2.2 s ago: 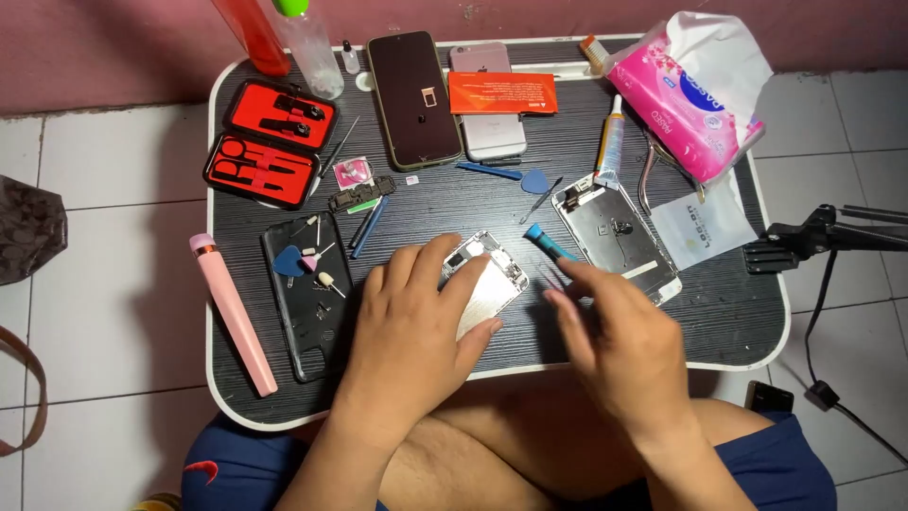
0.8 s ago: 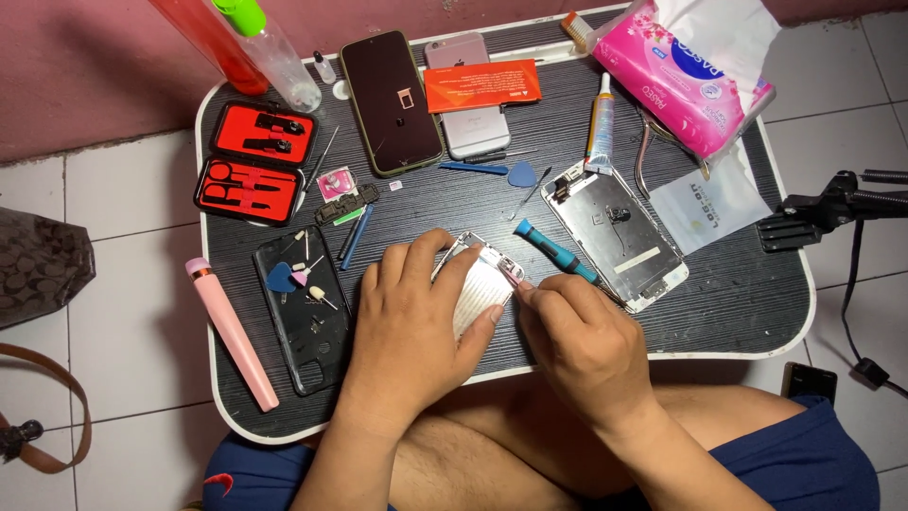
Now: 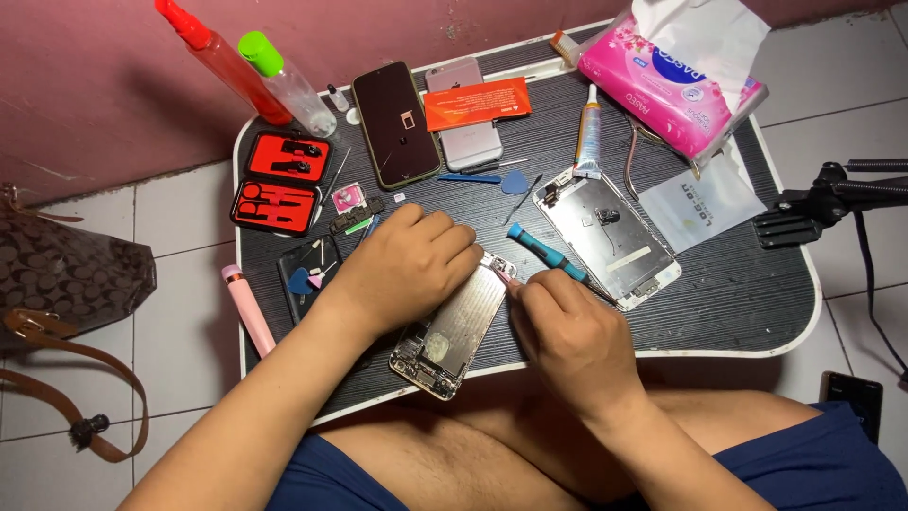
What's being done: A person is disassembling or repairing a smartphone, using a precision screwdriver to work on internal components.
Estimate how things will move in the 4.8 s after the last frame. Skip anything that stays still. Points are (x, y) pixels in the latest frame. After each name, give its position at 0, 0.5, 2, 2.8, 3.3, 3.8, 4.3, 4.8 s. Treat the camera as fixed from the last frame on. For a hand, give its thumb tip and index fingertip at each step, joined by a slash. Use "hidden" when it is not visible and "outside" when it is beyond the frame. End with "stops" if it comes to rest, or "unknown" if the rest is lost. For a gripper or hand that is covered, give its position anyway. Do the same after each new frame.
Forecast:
left hand: (474, 246)/(467, 252) (472, 246)/(456, 253) (462, 266)/(454, 246) (468, 261)/(458, 252) (467, 268)/(456, 253) (464, 265)/(453, 248) (464, 254)/(459, 246) (465, 252)/(459, 251)

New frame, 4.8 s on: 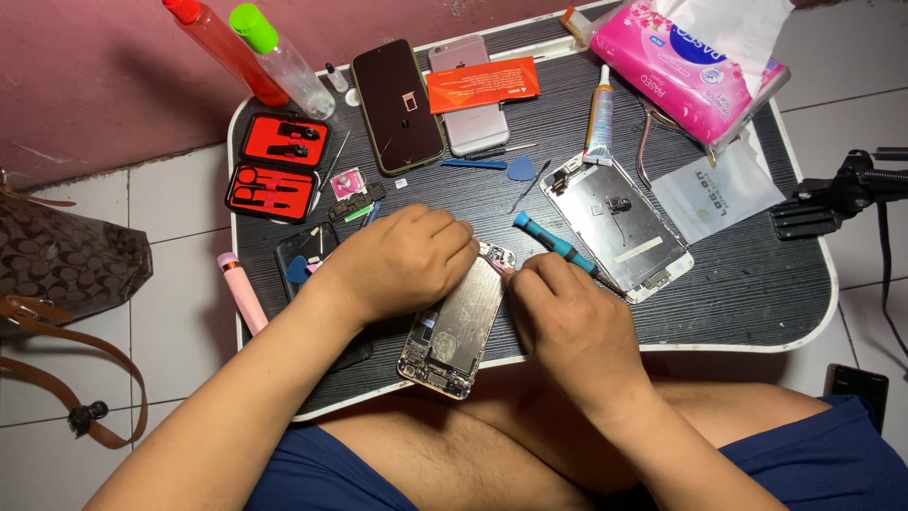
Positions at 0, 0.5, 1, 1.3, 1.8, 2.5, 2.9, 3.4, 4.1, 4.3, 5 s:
teal precision screwdriver: (562, 248) (548, 241) (553, 182) (545, 199) (536, 203) (527, 209) (510, 202) (507, 210) (507, 210) (510, 206) (513, 200)
pink metal tweezers: (508, 273) (519, 247) (534, 215) stops
right hand: (508, 283)/(526, 292) (566, 224)/(563, 213) (558, 207)/(564, 187) (546, 208)/(588, 148) (533, 218)/(566, 163) (525, 222)/(551, 171) (510, 214)/(519, 165) (525, 199)/(515, 172) (501, 212)/(524, 167) (515, 207)/(529, 157) (506, 207)/(531, 149)

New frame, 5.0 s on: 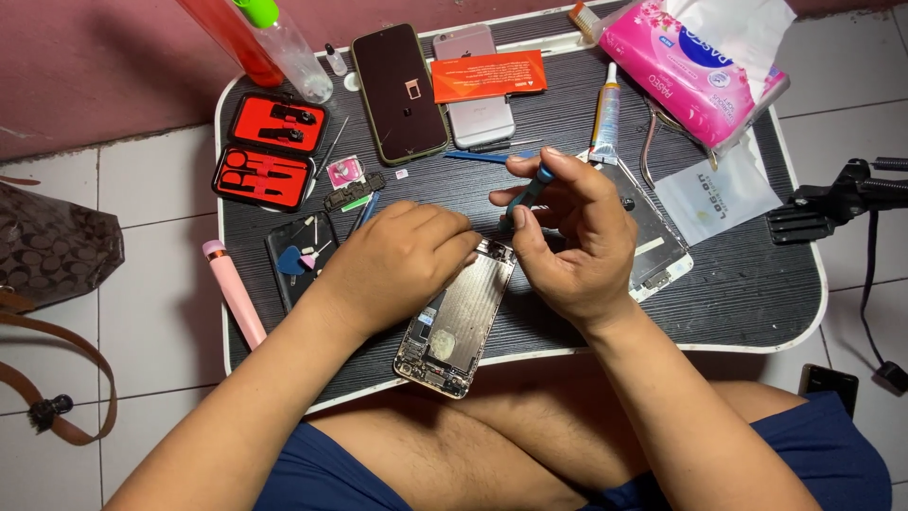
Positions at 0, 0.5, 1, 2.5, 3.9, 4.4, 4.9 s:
opened smartphone chassis: (455, 317) (465, 311) (469, 297) stops
teal precision screwdriver: (525, 200) (543, 189) (540, 264) (568, 244) stops
pink metal tweezers: (551, 216) (551, 216) (551, 216) (499, 274) stops
left hand: (472, 244)/(471, 235) (489, 263)/(458, 231) (494, 301)/(464, 250) stops
right hand: (516, 207)/(546, 149) (533, 199)/(578, 138) (534, 282)/(538, 238) (518, 293)/(524, 279) (518, 285)/(526, 274) stops

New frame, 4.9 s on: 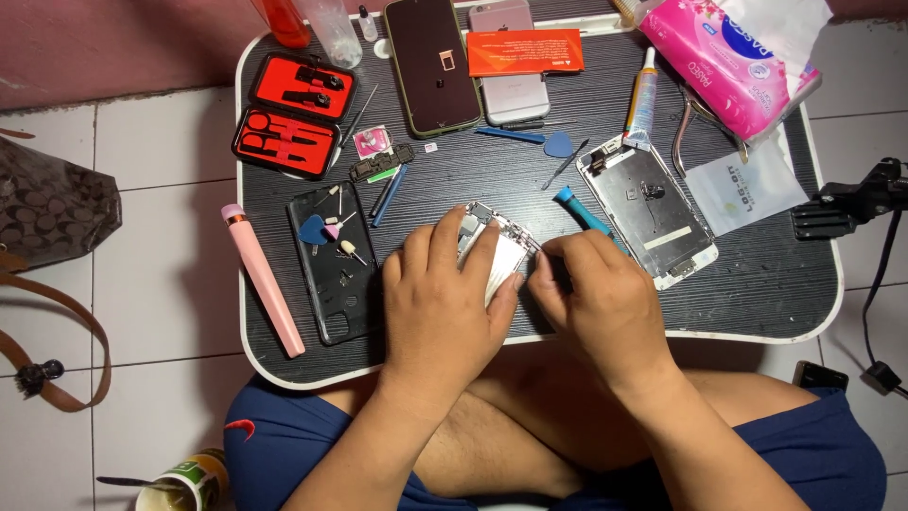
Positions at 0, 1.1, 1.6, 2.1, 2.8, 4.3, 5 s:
teal precision screwdriver: (596, 226) (596, 226) (596, 226) (596, 226) (596, 226) (629, 188) (549, 181)
pink metal tweezers: (541, 250) (529, 247) (527, 247) (526, 248) (588, 245) (565, 222) (565, 222)
left hand: (512, 277)/(494, 221) (509, 293)/(487, 245) (509, 291)/(480, 219) (509, 289)/(492, 219) (515, 287)/(493, 217) (516, 285)/(496, 216) (512, 288)/(497, 225)
right hand: (543, 261)/(553, 255) (531, 259)/(541, 250) (531, 260)/(540, 249) (530, 259)/(540, 250) (578, 235)/(591, 224) (626, 204)/(622, 190) (531, 211)/(591, 153)

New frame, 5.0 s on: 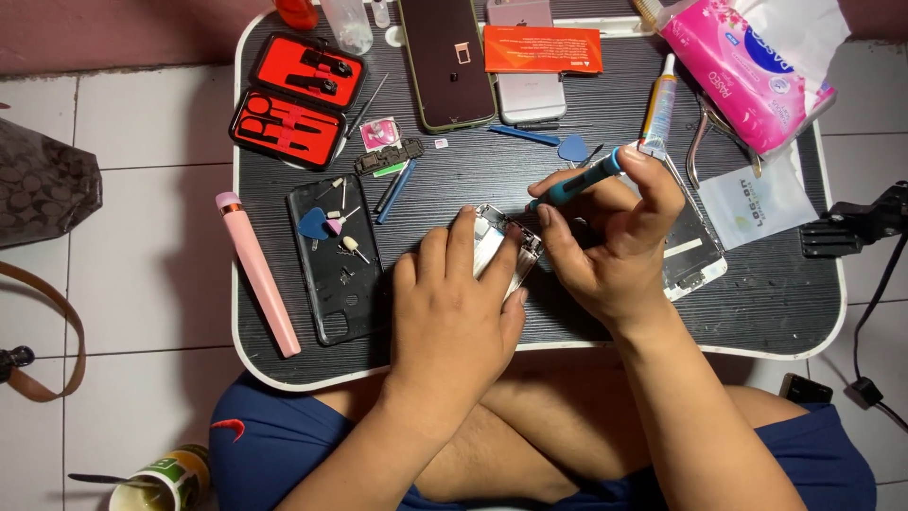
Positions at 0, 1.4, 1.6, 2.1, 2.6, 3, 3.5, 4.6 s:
opened smartphone chassis: (485, 267) (481, 267) (482, 268) (469, 268) stops
teal precision screwdriver: (570, 187) (538, 199) (526, 186) (465, 219) (475, 205) (467, 224) stops
right hand: (545, 216)/(621, 162) (529, 223)/(575, 175) (540, 210)/(545, 150) (500, 197)/(579, 192) (539, 190)/(564, 169) (488, 197)/(574, 199) (490, 208)/(572, 196) (505, 205)/(556, 182)

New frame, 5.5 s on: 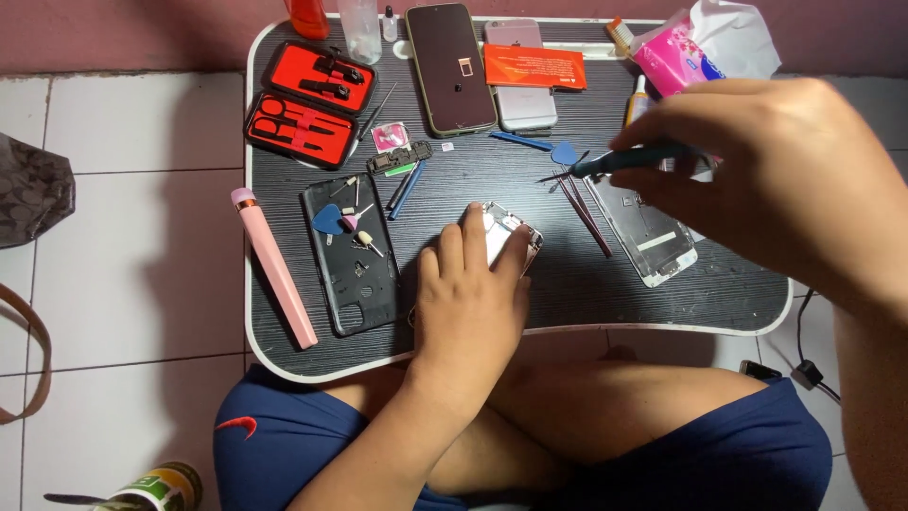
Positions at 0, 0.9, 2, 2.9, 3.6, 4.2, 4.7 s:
opened smartphone chassis: (491, 258) (512, 248) (551, 240) (558, 246) stops
teal precision screwdriver: (624, 160) (616, 199) (791, 228) (767, 243) (770, 244) (768, 247) (707, 245)
small black phone component: hidden hidden (666, 192) (666, 192) (662, 184) (688, 170) (735, 231)
left hand: (520, 282)/(519, 223) (529, 282)/(524, 223) (559, 284)/(584, 222) (601, 186)/(608, 160) (618, 188)/(614, 182) (629, 187)/(650, 150) (694, 249)/(740, 199)
right hand: (632, 182)/(629, 141) (585, 216)/(650, 184) (758, 256)/(860, 188) (746, 268)/(802, 190) (749, 268)/(808, 192) (750, 273)/(806, 196) (707, 238)/(670, 235)

